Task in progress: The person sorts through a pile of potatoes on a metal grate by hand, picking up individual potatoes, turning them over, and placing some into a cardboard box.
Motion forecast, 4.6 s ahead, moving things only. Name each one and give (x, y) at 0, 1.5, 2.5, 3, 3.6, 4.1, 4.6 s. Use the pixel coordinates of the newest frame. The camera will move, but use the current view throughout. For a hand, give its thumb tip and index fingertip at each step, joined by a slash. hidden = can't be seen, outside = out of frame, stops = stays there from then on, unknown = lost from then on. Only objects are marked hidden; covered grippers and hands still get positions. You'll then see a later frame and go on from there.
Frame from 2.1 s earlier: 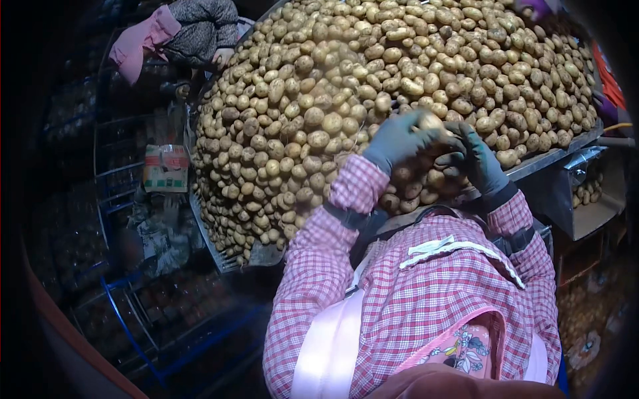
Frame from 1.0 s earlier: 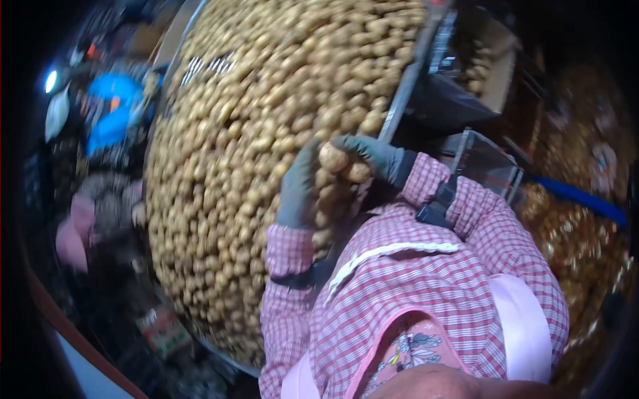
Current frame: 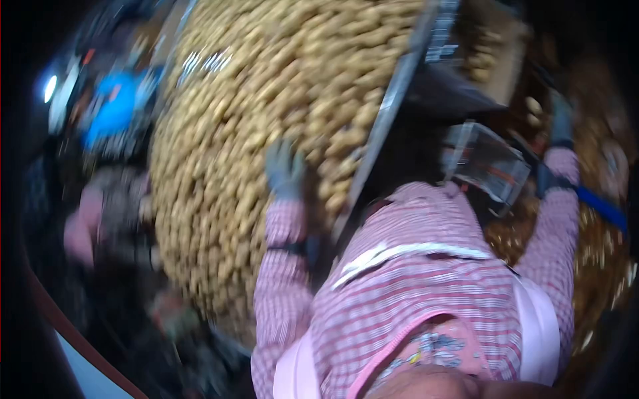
potato: hidden hidden (290, 179) (314, 181) (318, 184) (369, 157) (505, 130)
potato: hidden hidden hidden hidden hidden (343, 140) (501, 106)
left hand: (300, 153)/(288, 139) (248, 247)/(242, 240) (249, 200)/(237, 197) (234, 229)/(224, 224) (252, 171)/(245, 166) (285, 162)/(281, 142) (262, 195)/(251, 185)
right hand: (551, 91)/(545, 87) (284, 159)/(285, 157) (279, 175)/(274, 181) (301, 180)/(293, 182) (294, 169)/(290, 176) (348, 139)/(334, 135) (511, 102)/(498, 100)

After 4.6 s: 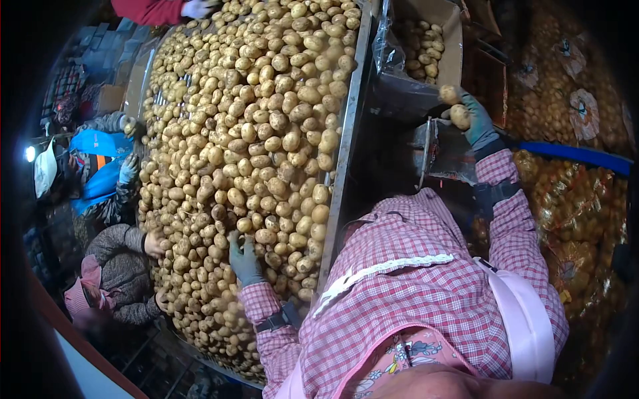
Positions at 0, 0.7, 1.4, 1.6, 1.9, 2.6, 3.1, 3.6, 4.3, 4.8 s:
potato: (460, 117) (471, 80) (495, 80) (492, 75) hidden hidden hidden hidden hidden hidden
potato: (450, 95) (443, 58) hidden hidden hidden hidden hidden hidden hidden hidden
left hand: (248, 238)/(236, 231) (276, 228)/(250, 211) (252, 212)/(244, 203) (253, 209)/(245, 200) (251, 206)/(243, 201) (229, 248)/(224, 243) (194, 182)/(180, 190) (170, 204)/(163, 205) (168, 188)/(164, 192) (204, 110)/(191, 105)
right hand: (459, 88)/(447, 90) (472, 55)/(461, 57) (499, 56)/(482, 60) (499, 51)/(488, 52) (470, 40)/(460, 37) (267, 172)/(263, 164) (272, 178)/(269, 176) (258, 242)/(251, 231) (227, 218)/(220, 207) (216, 148)/(208, 141)

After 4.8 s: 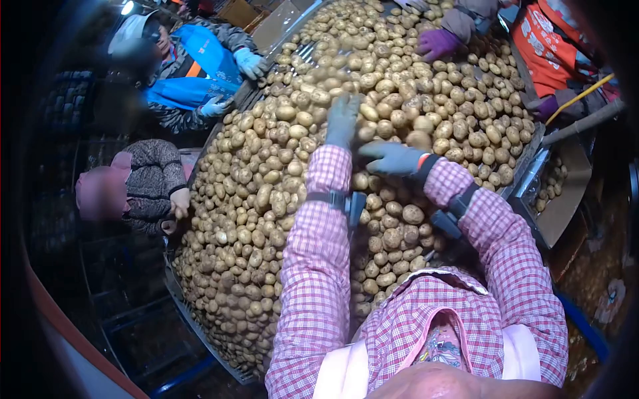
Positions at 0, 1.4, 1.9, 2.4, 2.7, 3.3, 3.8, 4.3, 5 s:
potato: hidden (283, 114) (333, 114) (375, 96) (365, 106) (334, 183) (378, 257) (375, 288) (438, 291)
potato: hidden hidden hidden hidden (289, 146) (285, 227) (355, 246) (359, 267) (442, 269)
potato: hidden hidden hidden hidden hidden hidden hidden (296, 240) (424, 283)
left hand: (366, 113)/(353, 95) (312, 200)/(301, 187) (299, 132)/(298, 125) (311, 140)/(297, 131) (278, 141)/(282, 130) (268, 216)/(281, 207) (265, 243)/(260, 233) (290, 243)/(299, 234) (422, 295)/(420, 270)
right hand: (368, 169)/(359, 151) (296, 122)/(296, 117) (336, 105)/(320, 107) (361, 83)/(349, 87) (342, 90)/(337, 93) (304, 181)/(306, 182) (353, 244)/(352, 250) (364, 261)/(349, 269) (455, 261)/(427, 264)

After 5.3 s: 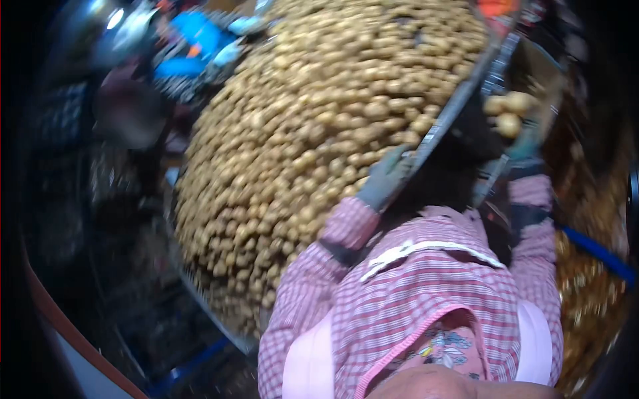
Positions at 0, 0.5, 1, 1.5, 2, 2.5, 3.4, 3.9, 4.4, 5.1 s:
potato: hidden hidden hidden (326, 165) (332, 164) (359, 155) (503, 154) (550, 155) hidden hidden
potato: hidden hidden hidden hidden hidden (280, 126) (498, 130) hidden hidden hidden
left hand: (411, 160)/(407, 147) (243, 178)/(239, 175) (251, 153)/(242, 147) (233, 140)/(228, 140) (261, 118)/(260, 110) (270, 123)/(284, 114) (321, 156)/(309, 146) (327, 156)/(313, 144) (306, 187)/(303, 181) (309, 242)/(303, 239)
right hand: (529, 104)/(504, 99) (497, 80)/(486, 75) (339, 117)/(334, 124) (317, 159)/(315, 168) (321, 162)/(314, 163) (340, 134)/(331, 150) (500, 127)/(489, 128) (557, 136)/(550, 135) (404, 81)/(401, 82) (378, 129)/(376, 117)

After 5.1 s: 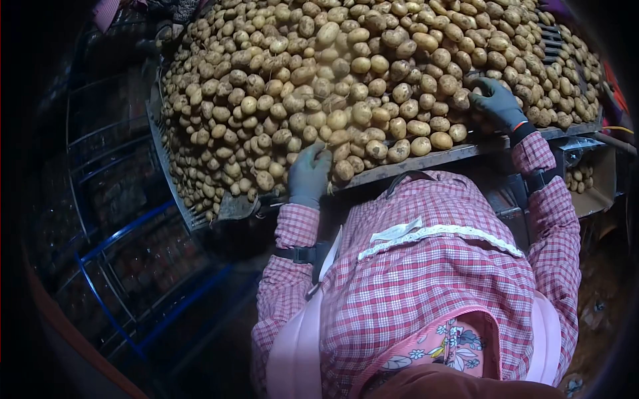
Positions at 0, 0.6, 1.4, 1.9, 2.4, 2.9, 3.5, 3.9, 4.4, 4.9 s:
potato: (476, 97) (478, 95) (496, 157) (492, 160) (479, 163) (487, 172) (573, 210) hidden hidden hidden
potato: (399, 151) (399, 151) (399, 151) (399, 151) (399, 151) (443, 138) (576, 191) hidden hidden hidden
potato: (420, 146) (420, 146) (420, 146) (420, 146) (420, 146) (420, 146) (420, 146) (440, 138) stops
left hand: (330, 155)/(323, 147) (371, 129)/(338, 104) (418, 156)/(425, 139) (425, 151)/(434, 133) (423, 151)/(437, 136) (477, 160)/(473, 130) (427, 117)/(426, 111) (457, 155)/(468, 136) (459, 143)/(457, 125) (402, 92)/(389, 77)
right hand: (472, 95)/(474, 81) (485, 75)/(460, 77) (487, 136)/(476, 133) (483, 139)/(474, 139) (468, 153)/(459, 141) (484, 137)/(463, 154) (590, 199)/(584, 186) (568, 151)/(563, 141) (458, 116)/(442, 118) (436, 117)/(426, 109)

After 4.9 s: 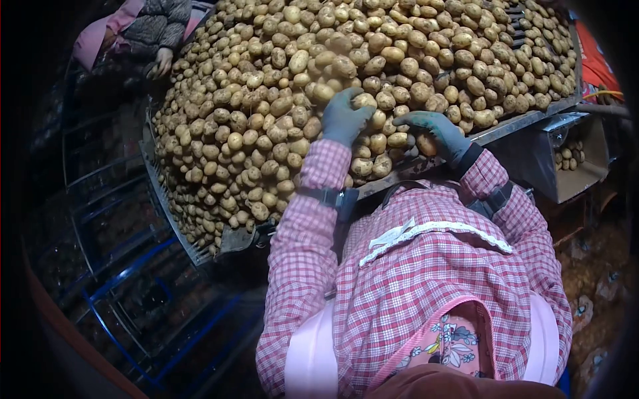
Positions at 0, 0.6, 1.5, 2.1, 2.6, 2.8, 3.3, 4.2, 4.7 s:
potato: (427, 145) (452, 163) hidden hidden hidden hidden hidden hidden hidden
potato: (364, 103) (441, 146) hidden hidden hidden hidden hidden hidden hidden
potato: hidden hidden hidden (384, 124) (387, 123) (447, 137) hidden hidden hidden
potato: hidden hidden hidden (297, 61) (363, 104) (425, 109) hidden hidden hidden
left hand: (375, 109)/(361, 96) (423, 140)/(429, 129) (325, 96)/(314, 90) (302, 68)/(292, 55) (359, 94)/(371, 90) (383, 114)/(384, 107) (298, 133)/(291, 123) (345, 131)/(330, 109) (311, 135)/(310, 125)
right hand: (409, 127)/(399, 121) (449, 132)/(438, 151) (581, 126)/(573, 111) (374, 117)/(366, 118) (365, 94)/(356, 92) (439, 100)/(425, 105) (581, 134)/(577, 119) (354, 150)/(352, 150) (367, 139)/(363, 142)

